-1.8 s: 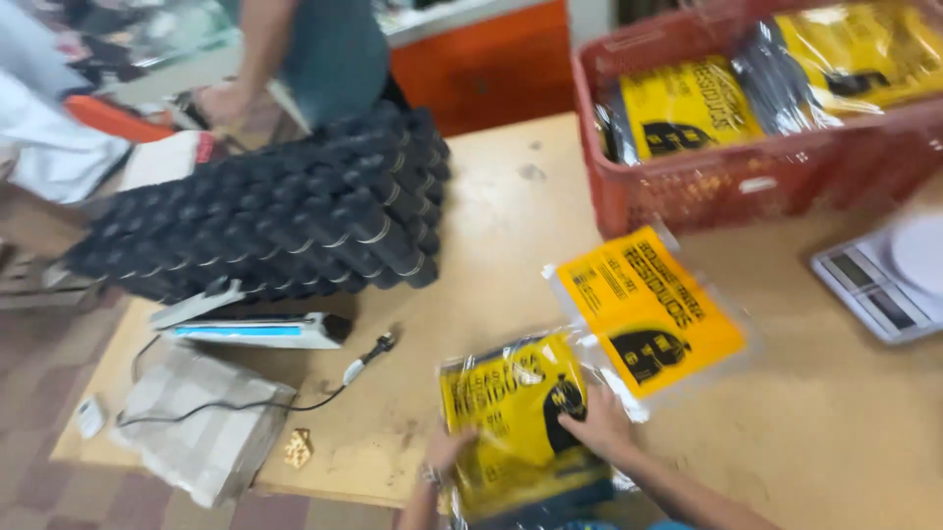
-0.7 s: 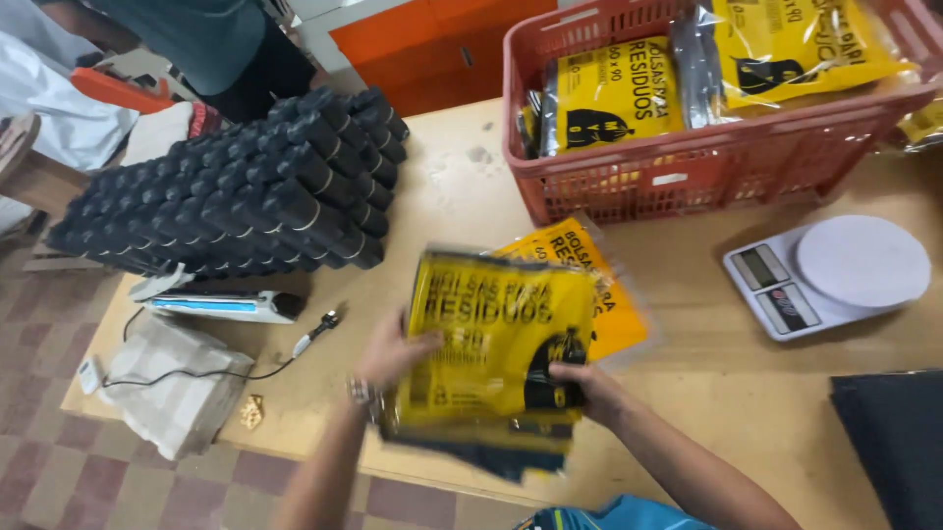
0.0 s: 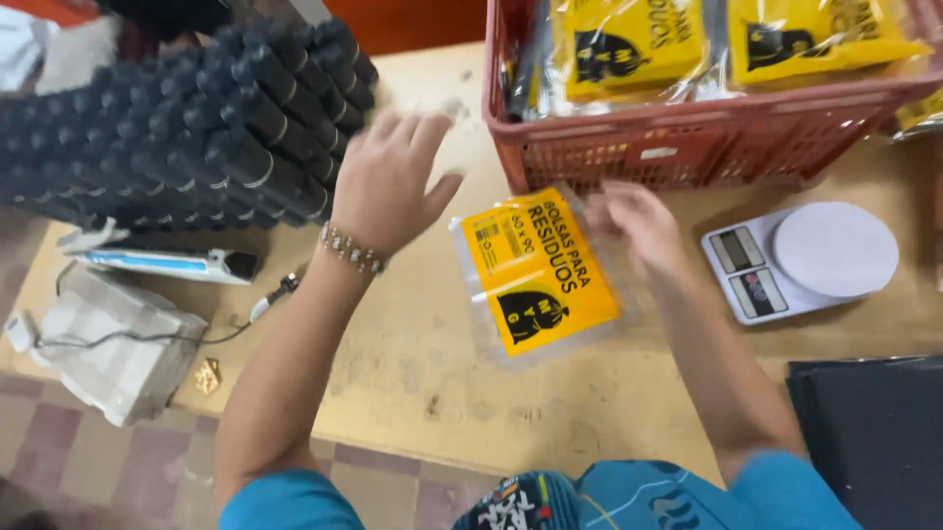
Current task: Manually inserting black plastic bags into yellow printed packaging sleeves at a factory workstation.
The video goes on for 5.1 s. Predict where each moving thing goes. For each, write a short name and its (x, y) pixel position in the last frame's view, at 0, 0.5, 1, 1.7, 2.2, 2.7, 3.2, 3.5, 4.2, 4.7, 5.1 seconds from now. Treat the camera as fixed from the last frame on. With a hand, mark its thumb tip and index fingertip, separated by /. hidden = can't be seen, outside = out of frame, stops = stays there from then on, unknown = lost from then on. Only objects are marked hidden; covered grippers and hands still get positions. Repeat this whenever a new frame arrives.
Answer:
yellow printed sleeve: (541, 271) (541, 271) (541, 271) (506, 257) (486, 275) (470, 316) (431, 284) (432, 285) (430, 286) stops
folded black plastic bags: (872, 437) (872, 437) (669, 397) (614, 416) (578, 302) (623, 282) (568, 381) (544, 387) (540, 375) (537, 379) (505, 382)
left hand: (460, 172)/(448, 130) (473, 372)/(472, 353) (537, 341)/(536, 326) (516, 314)/(517, 315) (469, 318)/(463, 324) (475, 392)/(472, 367) (479, 349)/(467, 336) (476, 336)/(469, 334) (467, 332)/(467, 336) (464, 334)/(463, 336) (476, 337)/(464, 328)
right hand: (613, 205)/(609, 188) (838, 449)/(865, 429) (647, 420)/(647, 409) (647, 417)/(677, 412) (605, 291)/(611, 281) (652, 295)/(665, 274) (607, 375)/(616, 363) (577, 376)/(582, 366) (570, 368)/(575, 362) (570, 371)/(575, 360) (519, 369)/(525, 366)

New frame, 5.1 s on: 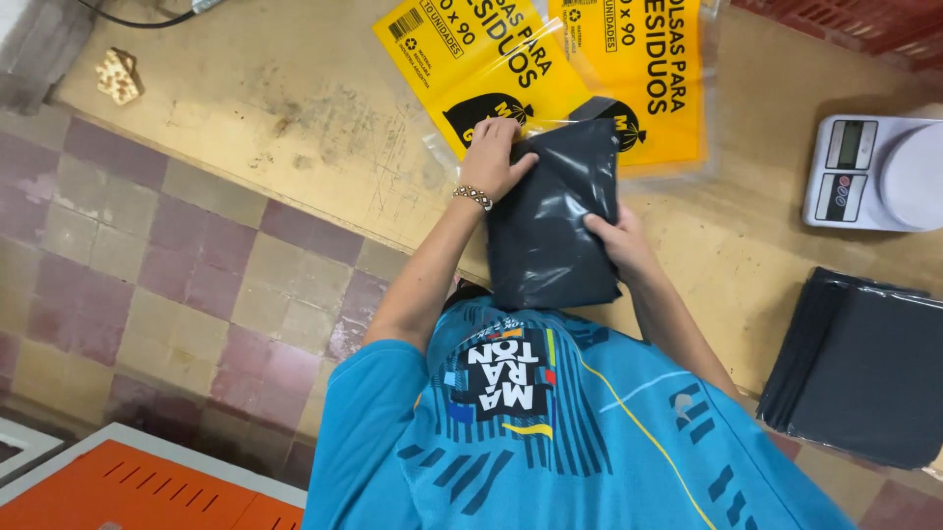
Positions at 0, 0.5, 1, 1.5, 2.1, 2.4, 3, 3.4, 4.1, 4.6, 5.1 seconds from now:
yellow printed sleeve: (479, 66) (495, 68) (528, 201) (524, 152) (430, 109) stops
folded black plastic bags: (554, 216) (525, 220) (532, 225) (524, 170) (420, 112) stops
yellow printed sleeve: (634, 74) (634, 74) (634, 74) (634, 74) (634, 74) (634, 74) (634, 74) (634, 77) (654, 102) (671, 113) (605, 161)
folded black plastic bags: (862, 371) (862, 371) (862, 371) (862, 371) (862, 371) (862, 371) (862, 371) (893, 363) (661, 292) (671, 204) (691, 117)
yellow printed sleeve: hidden hidden hidden hidden hidden hidden hidden hidden (674, 187) (674, 187) (691, 33)
left hand: (531, 153)/(519, 137) (461, 174)/(440, 162) (471, 299)/(468, 286) (459, 162)/(476, 149) (484, 192)/(475, 178) (586, 190)/(589, 173) (607, 182)/(595, 170) (608, 168)/(602, 167) (631, 158)/(629, 155) (628, 196)/(624, 193) (576, 247)/(571, 245)
right hand: (587, 209)/(592, 207) (597, 127)/(608, 121) (598, 281)/(598, 268) (637, 234)/(643, 217) (830, 372)/(840, 360) (835, 364)/(840, 370) (816, 369)/(856, 369) (805, 341)/(816, 328) (695, 304)/(724, 297) (715, 198)/(718, 178) (714, 133)/(721, 126)

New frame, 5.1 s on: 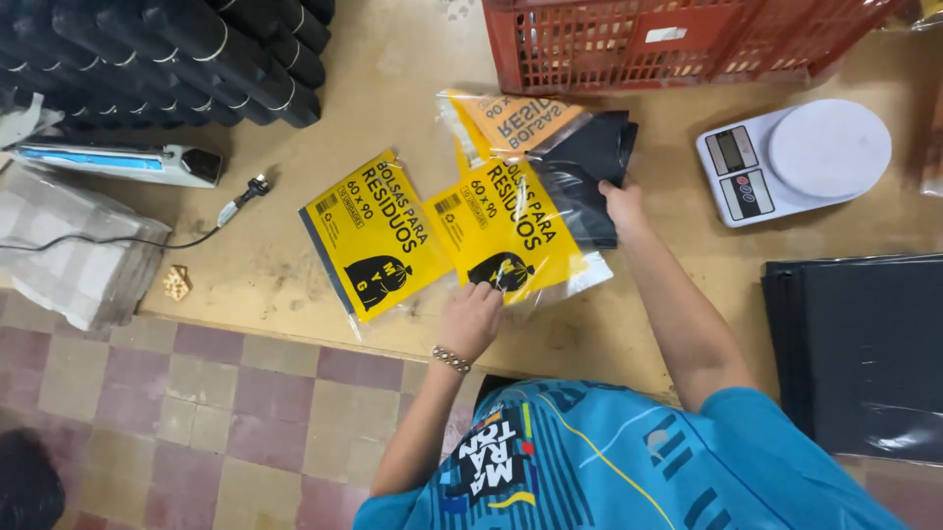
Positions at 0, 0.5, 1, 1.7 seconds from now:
yellow printed sleeve: (504, 233) (515, 278) stops
folded black plastic bags: (582, 177) (599, 197) (634, 243) (573, 205)
yellow printed sleeve: (508, 128) (499, 152) (543, 231) (496, 230)
left hand: (501, 308)/(496, 307) (504, 192)/(510, 175) (503, 174)/(511, 167) (479, 146)/(477, 146)
right hand: (598, 182)/(608, 175) (610, 199)/(610, 193) (623, 228)/(619, 214) (576, 189)/(573, 179)

